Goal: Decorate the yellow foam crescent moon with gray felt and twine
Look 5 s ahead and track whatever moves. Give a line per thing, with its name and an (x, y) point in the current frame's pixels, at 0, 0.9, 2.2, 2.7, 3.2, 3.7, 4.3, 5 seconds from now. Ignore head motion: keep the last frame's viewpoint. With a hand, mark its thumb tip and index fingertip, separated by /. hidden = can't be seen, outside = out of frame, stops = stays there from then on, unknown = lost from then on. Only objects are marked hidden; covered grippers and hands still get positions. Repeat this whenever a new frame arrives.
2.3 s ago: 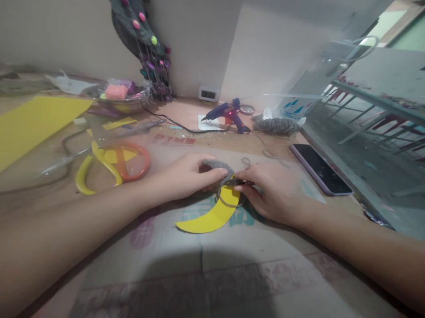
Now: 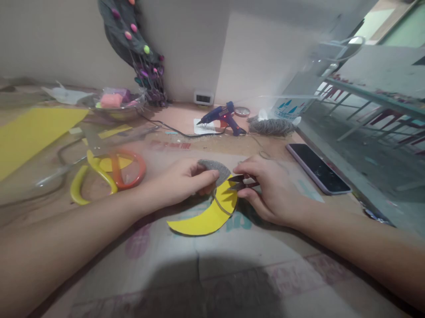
small dark thread snips: (240, 182) (233, 185) (235, 183) (231, 185) (231, 186) (229, 188) stops
right hand: (237, 190)/(233, 176) (234, 185)/(230, 184) (235, 186)/(232, 181) (233, 186)/(230, 184) (233, 188)/(230, 186) (231, 191)/(228, 187) (233, 192)/(229, 189) (235, 193)/(231, 191)

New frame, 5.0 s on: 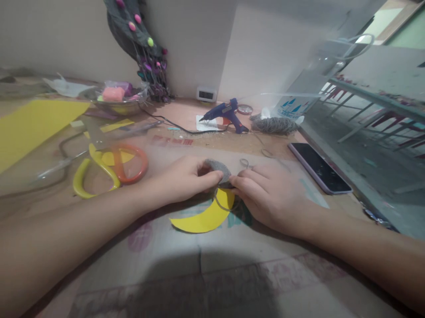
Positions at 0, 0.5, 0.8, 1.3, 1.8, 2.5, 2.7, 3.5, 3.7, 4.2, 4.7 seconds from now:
yellow foam crescent partly wrapped in gray twine: (220, 208) (220, 208) (221, 208) (221, 208) (220, 209) (222, 208) (222, 209) (221, 209) (222, 207) (226, 205) (226, 195)
small dark thread snips: (230, 186) (235, 181) (236, 182) (235, 183) (232, 185) (236, 183) (235, 183) (233, 185) (241, 179) (248, 177) (255, 175)
right hand: (237, 190)/(233, 188) (237, 185)/(234, 182) (238, 185)/(235, 181) (236, 185)/(234, 181) (238, 186)/(234, 185) (238, 184)/(234, 181) (236, 186)/(232, 182) (239, 186)/(233, 187) (238, 185)/(234, 176) (235, 185)/(236, 173) (236, 173)/(239, 183)

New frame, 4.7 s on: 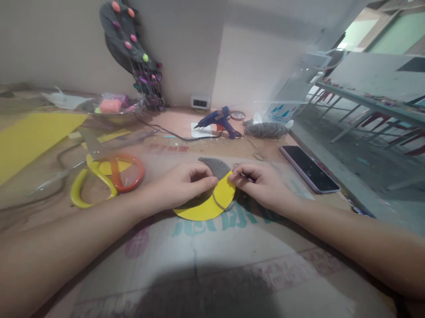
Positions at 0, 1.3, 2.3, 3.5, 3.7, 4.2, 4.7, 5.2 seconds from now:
yellow foam crescent partly wrapped in gray twine: (220, 199) (240, 193) (228, 204) (224, 205) stops
small dark thread snips: (246, 178) (240, 177) (244, 185) (230, 183) stops
left hand: (221, 181)/(211, 192) (218, 172)/(215, 179) (223, 183)/(217, 189) (221, 179)/(223, 181) (220, 178)/(221, 183) (219, 178)/(213, 185) (218, 177)/(216, 183) (220, 177)/(218, 182)
right hand: (229, 177)/(233, 186) (226, 182)/(225, 178) (226, 190)/(224, 192) (233, 187)/(229, 181) stops

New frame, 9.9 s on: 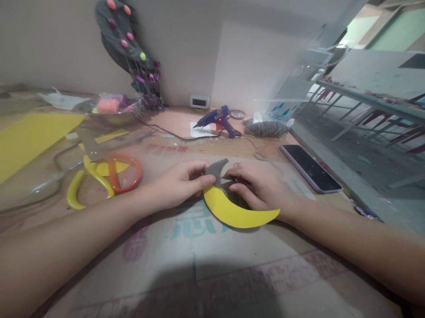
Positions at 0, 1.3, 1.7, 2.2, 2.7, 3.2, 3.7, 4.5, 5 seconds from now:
yellow foam crescent partly wrapped in gray twine: (222, 207) (223, 206) (223, 206) (222, 205) (222, 205) (219, 208) (220, 207) (218, 209) (232, 195)
small dark thread snips: (232, 181) (231, 181) (231, 181) (228, 183) (228, 182) (226, 184) (229, 180) (226, 184) (242, 173)
left hand: (220, 179)/(216, 186) (219, 179)/(217, 185) (220, 178)/(215, 186) (220, 178)/(217, 183) (219, 177)/(217, 183) (217, 178)/(212, 186) (218, 177)/(215, 183) (217, 178)/(213, 186) (217, 173)/(215, 175)
right hand: (230, 186)/(226, 180) (231, 186)/(226, 181) (232, 187)/(227, 182) (231, 188)/(228, 182) (231, 186)/(229, 180) (230, 185)/(228, 181) (231, 185)/(229, 181) (230, 186)/(226, 182) (229, 178)/(229, 174)

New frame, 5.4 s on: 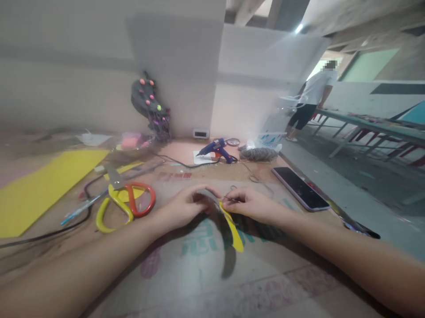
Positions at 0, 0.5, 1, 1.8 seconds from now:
yellow foam crescent partly wrapped in gray twine: (229, 221) (213, 212) (216, 212) (219, 211)
small dark thread snips: (234, 200) (230, 190) (169, 181) (169, 181)
left hand: (216, 207)/(219, 200) (212, 186)/(209, 194) stops
right hand: (220, 207)/(224, 213) (220, 191)/(221, 193) (212, 165)/(210, 161) (216, 151)/(217, 154)

